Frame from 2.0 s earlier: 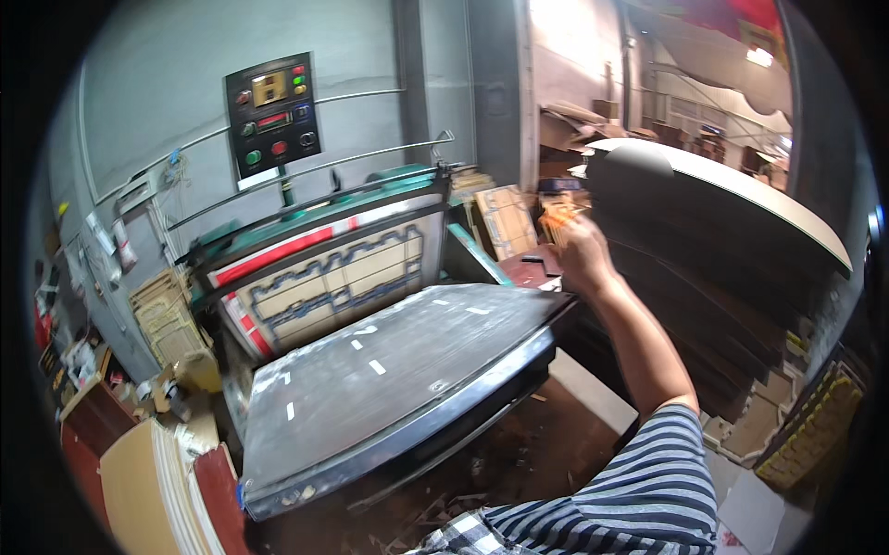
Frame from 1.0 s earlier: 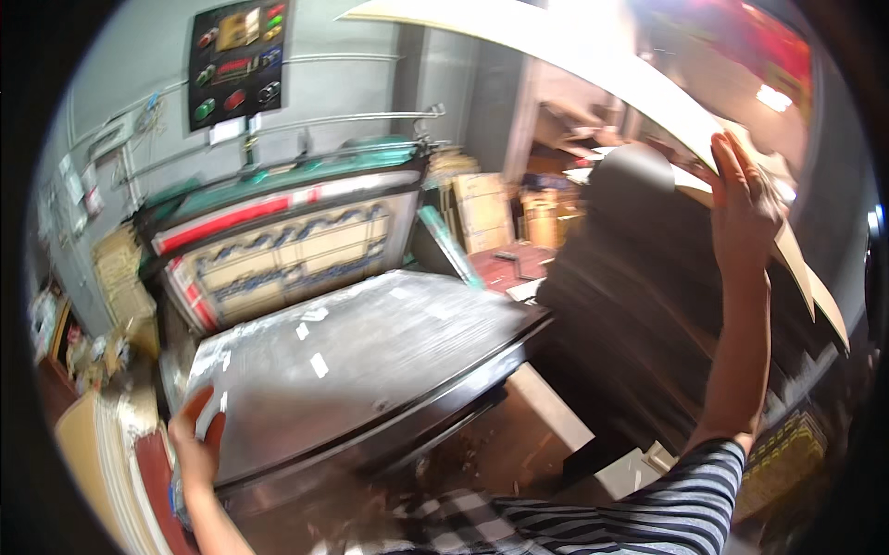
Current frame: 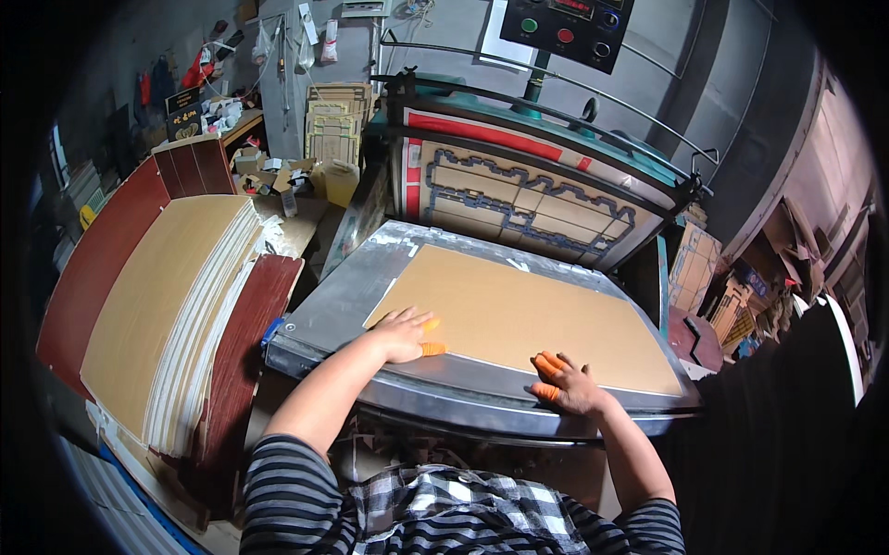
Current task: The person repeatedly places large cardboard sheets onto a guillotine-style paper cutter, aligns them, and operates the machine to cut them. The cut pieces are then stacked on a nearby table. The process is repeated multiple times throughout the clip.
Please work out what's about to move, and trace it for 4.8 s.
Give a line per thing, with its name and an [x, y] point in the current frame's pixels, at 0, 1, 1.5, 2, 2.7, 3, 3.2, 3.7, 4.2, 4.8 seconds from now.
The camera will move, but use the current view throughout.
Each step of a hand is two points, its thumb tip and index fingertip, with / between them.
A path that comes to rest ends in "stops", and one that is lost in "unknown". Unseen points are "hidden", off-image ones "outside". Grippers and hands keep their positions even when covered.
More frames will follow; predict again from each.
large brown cardboard sheet: [521, 314] [515, 307] [508, 309] [508, 309] [508, 309] [508, 309] [508, 309] [508, 309] [508, 309] [493, 361]
left hand: [442, 355]/[433, 321] [494, 373]/[481, 335] [497, 378]/[477, 346] [505, 375]/[486, 338] [575, 279]/[580, 262] [586, 322]/[592, 312] [587, 288]/[595, 276] [545, 179]/[540, 145] [440, 383]/[428, 341] [345, 376]/[361, 359]
right hand: [535, 390]/[539, 364] [515, 358]/[518, 337] [587, 109]/[596, 68] [614, 64]/[620, 36] [707, 404]/[725, 388] [660, 407]/[672, 395] [652, 405]/[664, 393] [659, 420]/[672, 412] [627, 399]/[645, 381] [606, 451]/[601, 428]

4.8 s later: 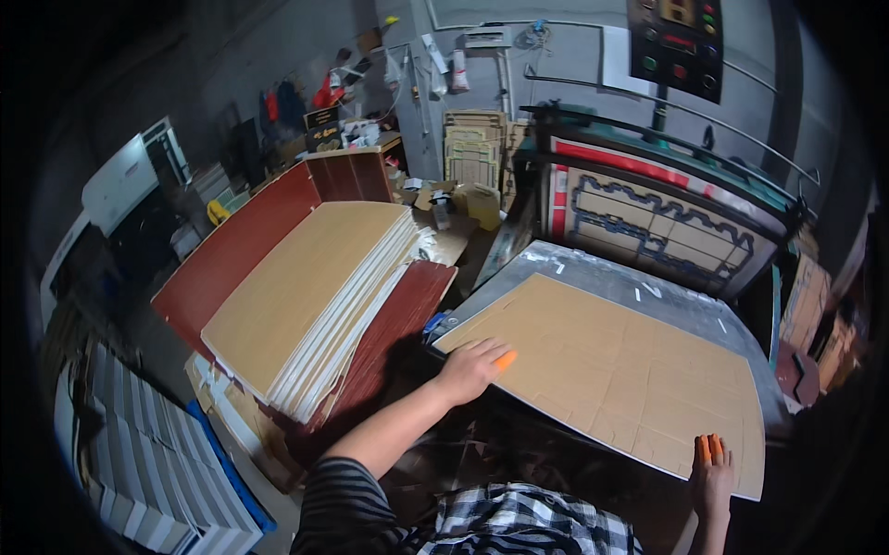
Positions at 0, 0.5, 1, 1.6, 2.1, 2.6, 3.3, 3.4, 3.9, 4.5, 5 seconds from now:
large brown cardboard sheet: [618, 375] [333, 221] [276, 298] [322, 268] stops
large brown cardboard sheet: hidden hidden hidden hidden hidden hidden [666, 330] [662, 328] [651, 317] [661, 320] [653, 306]
left hand: [495, 364]/[512, 350] [226, 243]/[241, 221] [275, 368]/[272, 358] [315, 322]/[301, 297] [565, 328]/[573, 294] [576, 325]/[588, 293] [568, 350]/[566, 318] [568, 354]/[566, 326] [554, 335]/[543, 312] [625, 377]/[616, 347] [623, 379]/[617, 351]
right hand: [704, 464]/[704, 440] [550, 292]/[523, 264] [383, 381]/[365, 355] unknown

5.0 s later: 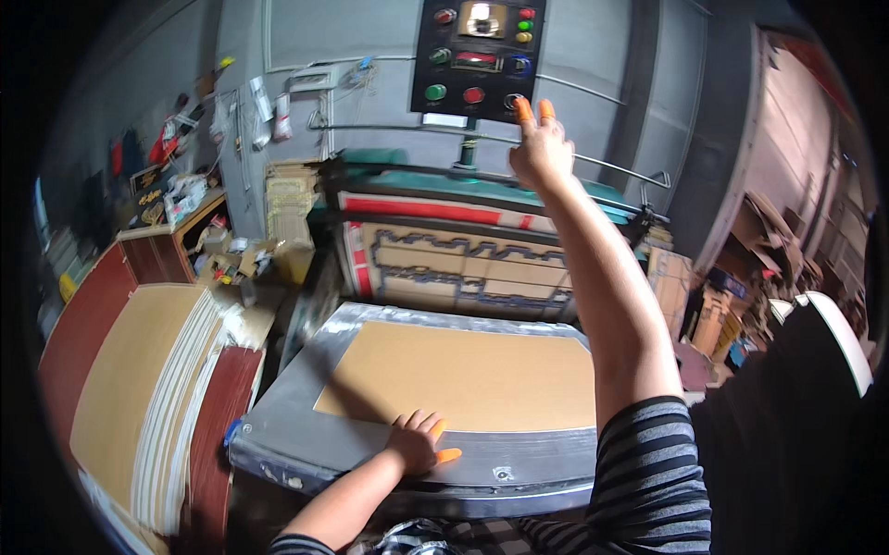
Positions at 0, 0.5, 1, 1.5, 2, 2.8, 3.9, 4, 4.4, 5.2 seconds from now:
large brown cardboard sheet: [465, 377] [465, 377] hidden hidden hidden [487, 417] [76, 381] [77, 411] [112, 408] [146, 344]
left hand: [457, 453]/[443, 423] [468, 456]/[449, 424] [473, 254]/[468, 233] [515, 373]/[520, 359] [500, 299]/[504, 277] [407, 496]/[395, 464] unknown
right hand: [522, 150]/[526, 106] [540, 140]/[544, 95] [703, 446]/[732, 410] [618, 460]/[633, 444] [618, 471]/[629, 461] [549, 485]/[574, 457] [280, 394]/[240, 372] [206, 372]/[176, 353] [214, 493]/[194, 475] unknown

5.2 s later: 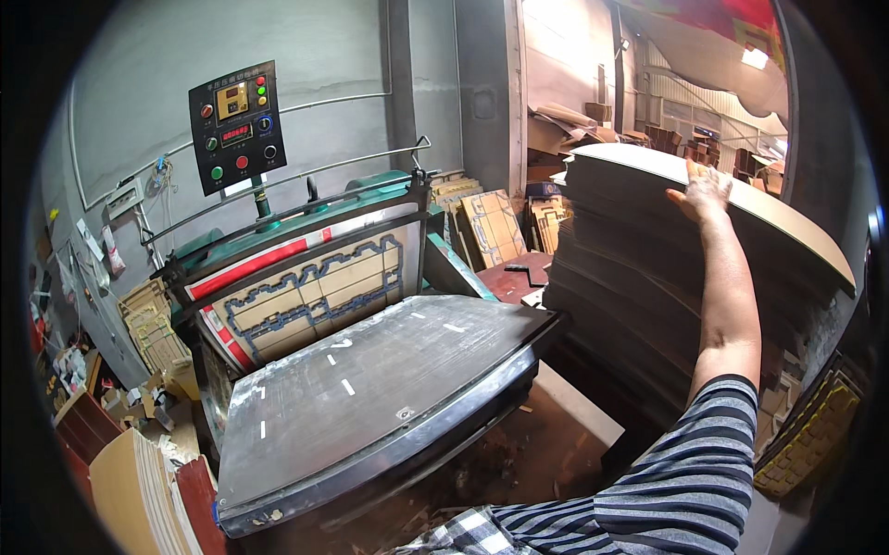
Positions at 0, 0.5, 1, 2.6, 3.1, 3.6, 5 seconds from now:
large brown cardboard sheet: [729, 191] [712, 154] [396, 251] [338, 374] [348, 372] [359, 369] [339, 374]
right hand: [673, 190]/[687, 163] [688, 135]/[696, 138] [487, 286]/[462, 260] [366, 393]/[362, 386] [371, 407]/[370, 394] [416, 374]/[420, 359] [284, 165]/[276, 134]

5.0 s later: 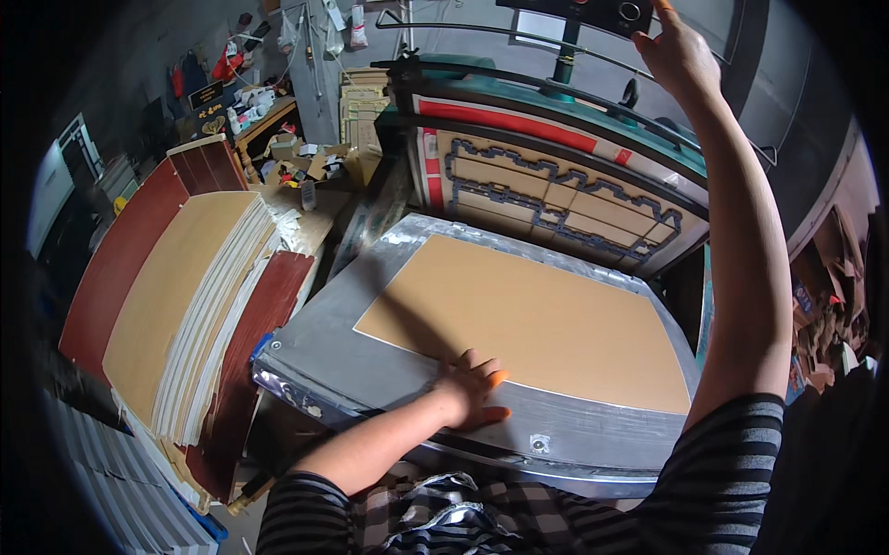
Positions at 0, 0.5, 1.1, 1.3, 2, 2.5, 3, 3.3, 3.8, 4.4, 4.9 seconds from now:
large brown cardboard sheet: [528, 319] [528, 319] [528, 319] [528, 319] [528, 319] [515, 382] [494, 391] [103, 284] [131, 323] [169, 287] [169, 287]
left hand: [507, 414]/[503, 372] [571, 180]/[568, 157] [601, 378]/[614, 368] [606, 335]/[624, 316] [499, 250]/[482, 208] [392, 455]/[394, 405] [279, 307]/[291, 299] [53, 347]/[51, 321] [159, 387]/[157, 378] [173, 344]/[163, 311] [349, 345]/[361, 302]
right hand: [654, 46]/[658, 1] [795, 381]/[850, 344] [644, 438]/[658, 424] [649, 443]/[662, 431] [669, 481]/[684, 472] [563, 474]/[594, 436] [583, 466]/[578, 439] [308, 292]/[273, 261] [231, 399]/[218, 383] [806, 450]/[837, 431] unknown

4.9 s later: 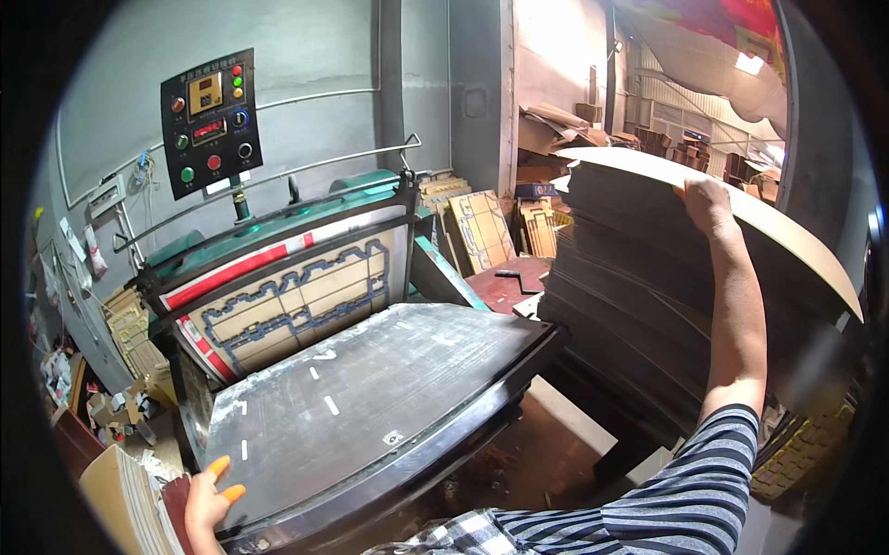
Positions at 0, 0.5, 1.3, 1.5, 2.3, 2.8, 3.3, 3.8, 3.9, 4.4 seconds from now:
large brown cardboard sheet: [729, 198] [346, 278] [330, 388] [324, 391] [339, 386] [339, 385] [313, 389] [313, 389] [313, 389] hidden
left hand: [241, 496]/[223, 463] [263, 450]/[209, 431] [299, 463]/[279, 451] [291, 463]/[263, 453] [353, 443]/[328, 427] [362, 445]/[340, 424] [372, 445]/[350, 427] [381, 444]/[358, 427] [380, 441]/[357, 423] [253, 278]/[242, 262]
right hand: [682, 187]/[692, 189] [459, 318]/[432, 295] [373, 426]/[377, 399] [356, 431]/[361, 403] [360, 423]/[360, 400] [367, 421]/[364, 399] [272, 240]/[266, 196] [257, 172]/[246, 141] [259, 168]/[251, 138] [462, 305]/[454, 269]

